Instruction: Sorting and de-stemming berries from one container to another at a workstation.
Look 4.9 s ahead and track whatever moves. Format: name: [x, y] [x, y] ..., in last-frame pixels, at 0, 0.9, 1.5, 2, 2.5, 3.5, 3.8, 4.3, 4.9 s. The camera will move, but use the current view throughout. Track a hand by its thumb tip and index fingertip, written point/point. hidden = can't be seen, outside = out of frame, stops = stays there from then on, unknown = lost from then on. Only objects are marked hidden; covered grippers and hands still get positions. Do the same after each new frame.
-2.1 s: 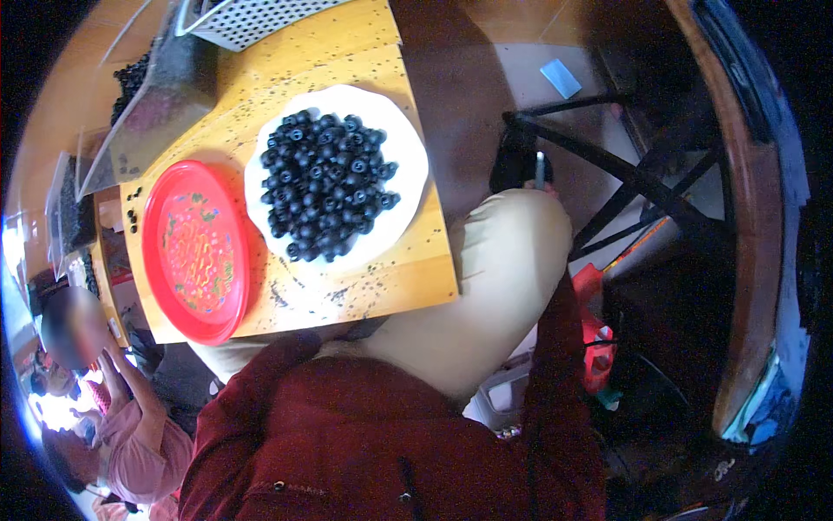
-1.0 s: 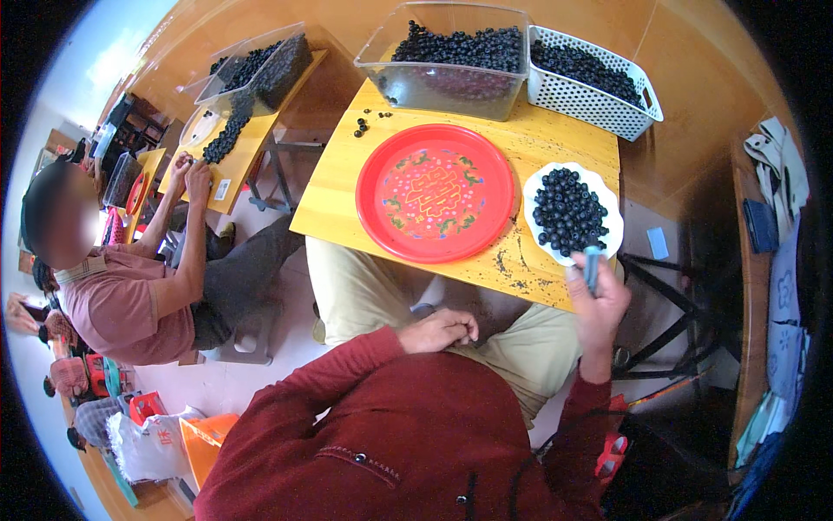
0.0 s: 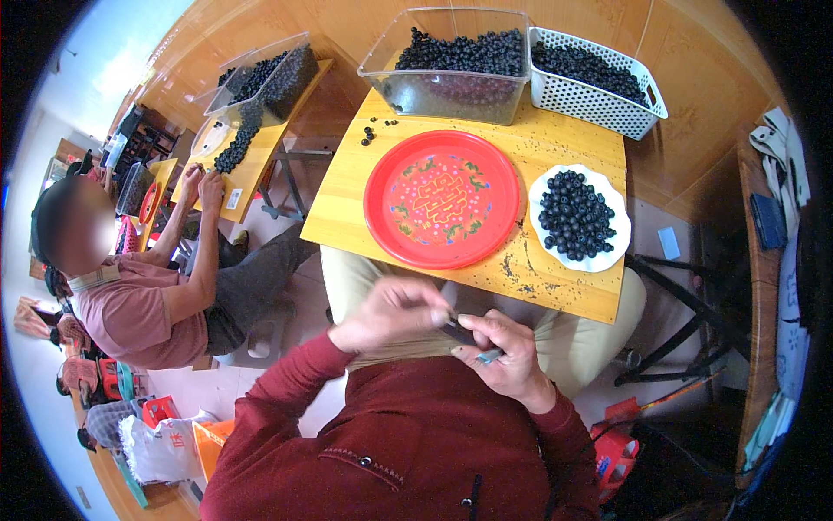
light blue utility knife: [487, 356] [501, 348] [504, 346] [505, 343] [517, 349] [523, 345] [524, 344] [526, 345] [532, 339]
dark round berry: hidden hidden hidden hidden hidden [484, 203] [486, 211] [494, 223] [495, 239]
left hand: [440, 314]/[445, 313] [389, 133]/[387, 131] [381, 129]/[378, 132] [391, 171]/[399, 154] [437, 179]/[448, 195] [471, 195]/[488, 191] [474, 205]/[492, 202] [482, 218]/[500, 209] [485, 241]/[497, 225]
right hand: [458, 350]/[462, 324] [478, 341]/[482, 328] [483, 340]/[487, 329] [485, 335]/[486, 329] [496, 341]/[498, 336] [504, 337]/[506, 331] [505, 336]/[508, 331] [506, 337]/[509, 330] [510, 332]/[513, 324]

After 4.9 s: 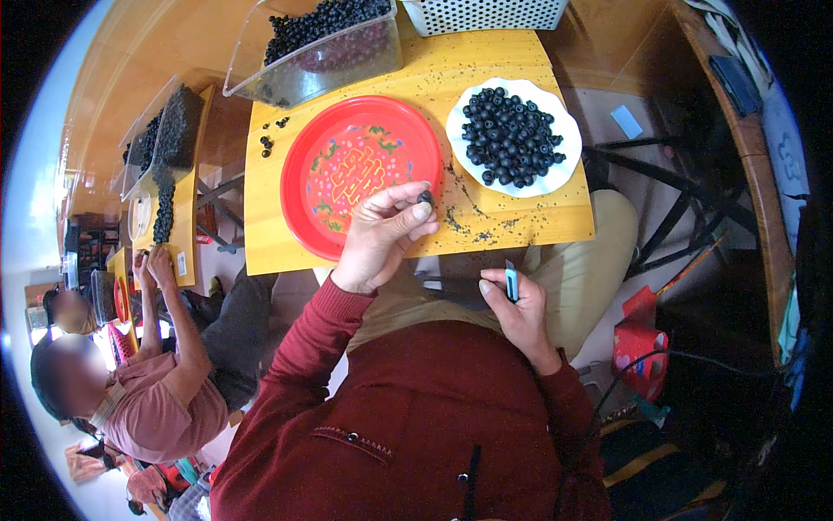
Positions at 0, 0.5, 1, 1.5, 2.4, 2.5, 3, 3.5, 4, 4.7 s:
light blue utility knife: [512, 283] [514, 237] [524, 236] [516, 238] [527, 238] [520, 243] [500, 256] [525, 249] [511, 273] [533, 272]
dark round berry: [426, 199] [467, 228] [482, 233] [481, 234] [477, 241] [472, 237] [475, 241] [484, 284] [479, 259] [479, 232]
left hand: [415, 207]/[421, 183] [462, 240]/[463, 220] [479, 247]/[480, 223] [481, 250]/[483, 227] [472, 251]/[469, 235] [470, 250]/[464, 233] [469, 252]/[462, 233] [486, 294]/[443, 277] [476, 269]/[445, 258] [479, 242]/[483, 231]
right hand: [485, 285]/[485, 275] [478, 240]/[476, 233] [498, 232]/[487, 233] [495, 234]/[482, 241] [497, 242]/[488, 252] [500, 246]/[491, 246] [503, 266]/[504, 244] [523, 257]/[522, 235] [521, 283]/[515, 260] [535, 280]/[529, 266]

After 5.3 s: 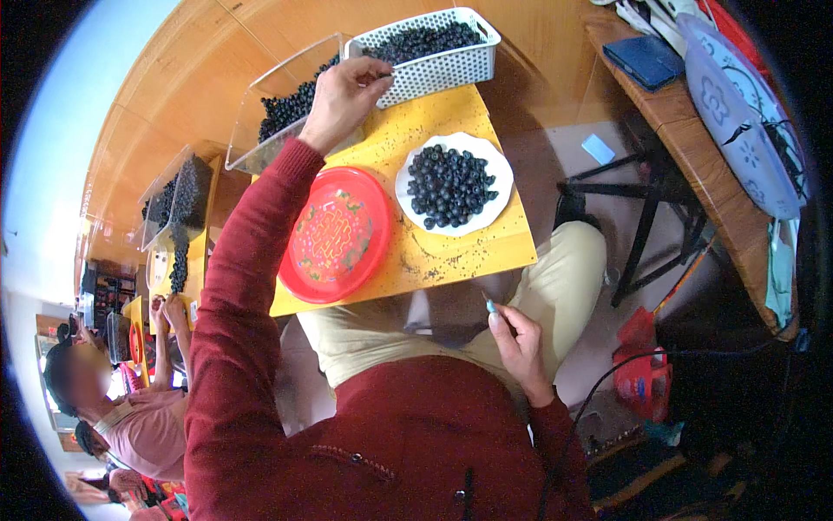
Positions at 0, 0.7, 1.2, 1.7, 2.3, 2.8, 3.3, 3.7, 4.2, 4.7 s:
light blue utility knife: [493, 310] [495, 313] [494, 314] [493, 314] [472, 276] [446, 267] [438, 278] [436, 280] stops
dark round berry: hidden hidden hidden [430, 229] [416, 250] [423, 270] [417, 266] [416, 267] [419, 270] [417, 274]
left hand: [384, 85]/[382, 77] [413, 231]/[411, 213] [424, 240]/[427, 224] [425, 240]/[430, 225] [401, 252]/[409, 240] [409, 271]/[419, 259] [405, 269]/[413, 257] [402, 271]/[410, 259] [404, 273]/[414, 261] [403, 273]/[412, 266]
right hand: [491, 315]/[490, 305] [492, 318]/[491, 306] [491, 320]/[491, 309] [490, 319]/[490, 308] [468, 287]/[467, 275] [429, 279]/[429, 266] [433, 286]/[437, 267] [434, 288]/[437, 267] [438, 289]/[444, 271] [441, 293]/[446, 271]

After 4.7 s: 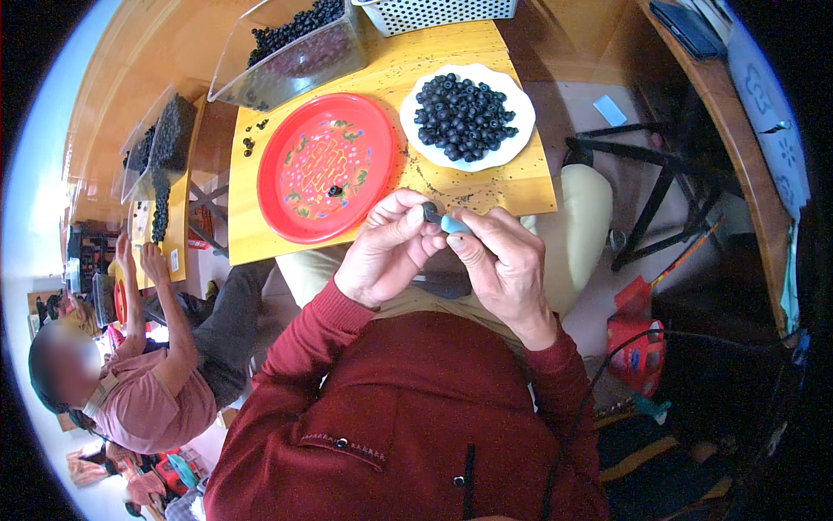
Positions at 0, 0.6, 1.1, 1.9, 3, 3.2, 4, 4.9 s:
light blue utility knife: [454, 225] [496, 209] [493, 216] [523, 236] [478, 223] [467, 225] [467, 246] [473, 224]
dark round berry: [429, 211] [400, 215] [367, 192] hidden [372, 186] stops
dark round berry: hidden hidden hidden hidden [446, 201] [446, 209] [443, 237] [436, 222]
left hand: [411, 209]/[423, 202] [385, 221]/[395, 205] [361, 198]/[361, 187] [453, 172]/[456, 152] [430, 204]/[434, 194] [430, 210]/[433, 199] [426, 234]/[435, 223] [423, 219]/[429, 209]
right hand: [455, 235]/[461, 210] [495, 218]/[495, 201] [491, 225]/[490, 211] [521, 243]/[519, 232] [452, 221]/[458, 195] [444, 226]/[449, 196] [439, 248]/[438, 221] [441, 226]/[432, 208]

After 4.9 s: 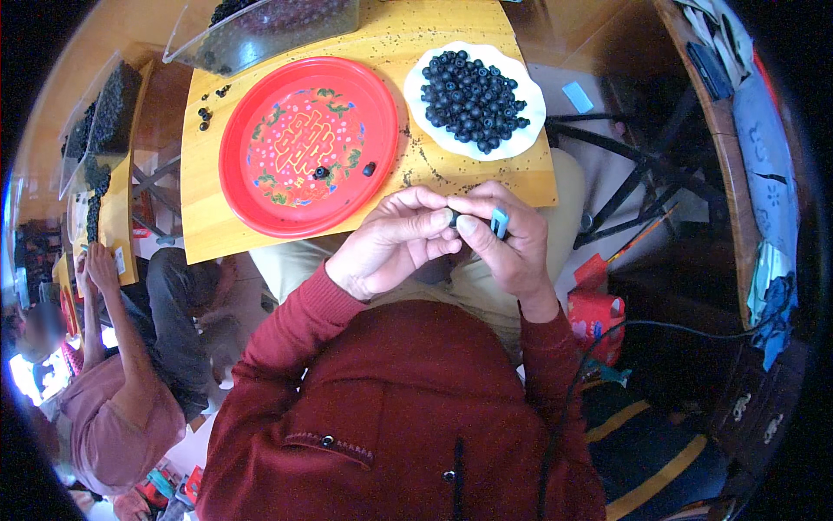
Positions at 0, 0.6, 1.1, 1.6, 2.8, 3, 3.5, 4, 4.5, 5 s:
light blue utility knife: [498, 223] [467, 214] [465, 217] [481, 203] [493, 226] [501, 230] [526, 221] [514, 229] [522, 239] [524, 236]
dark round berry: [454, 218] [443, 200] [442, 199] [450, 215] [457, 222] [465, 223] [473, 273] [322, 175] [332, 175] [332, 175]
left hand: [438, 212]/[445, 202] [423, 200]/[432, 186] [424, 200]/[435, 185] [439, 219]/[449, 206] [445, 220]/[456, 207] [454, 227]/[465, 214] [468, 274]/[473, 262] [347, 175]/[345, 162] [476, 175]/[489, 146] [463, 171]/[479, 152]
right hand: [463, 223]/[452, 202] [463, 225]/[465, 194] [465, 226]/[468, 199] [489, 213]/[491, 191] [499, 236]/[497, 213] [506, 240]/[502, 213] [511, 227]/[504, 211] [500, 234]/[495, 218] [508, 241]/[504, 224] [510, 238]/[506, 224]

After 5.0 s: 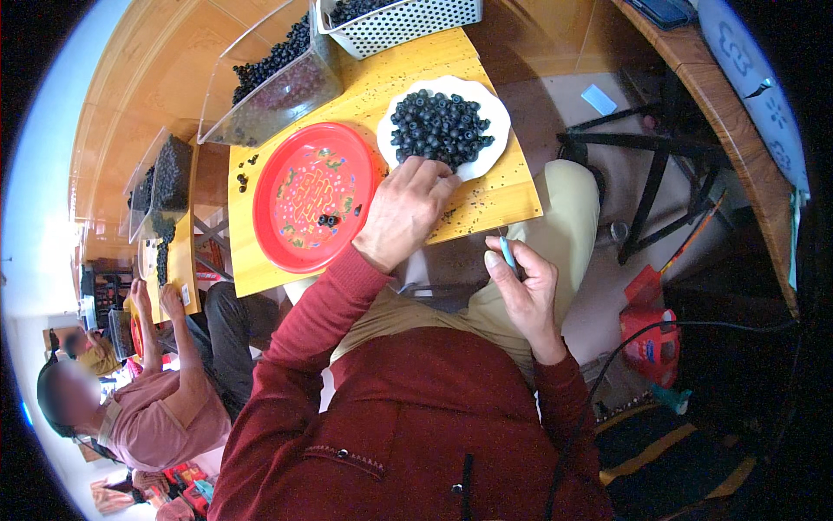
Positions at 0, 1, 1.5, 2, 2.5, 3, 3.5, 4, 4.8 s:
light blue utility knife: [508, 253] [449, 225] [443, 224] [444, 222] [415, 237] [416, 242] [410, 245] [447, 222] [436, 242]
dark round berry: hidden [418, 229] [411, 236] [407, 234] [398, 226] [399, 232] [388, 236] [367, 245] [416, 283]
left hand: [438, 199]/[451, 179] [403, 229]/[417, 217] [391, 233]/[402, 226] [394, 236]/[403, 224] [382, 231]/[391, 218] [382, 234]/[390, 223] [371, 236]/[382, 227] [356, 248]/[365, 240] [401, 280]/[406, 270]
right hand: [490, 256]/[489, 243] [422, 234]/[422, 222] [417, 230]/[414, 230] [417, 229]/[414, 231] [410, 247]/[416, 226] [414, 250]/[418, 230] [410, 254]/[413, 232] [452, 226]/[453, 209] [418, 252]/[415, 251]

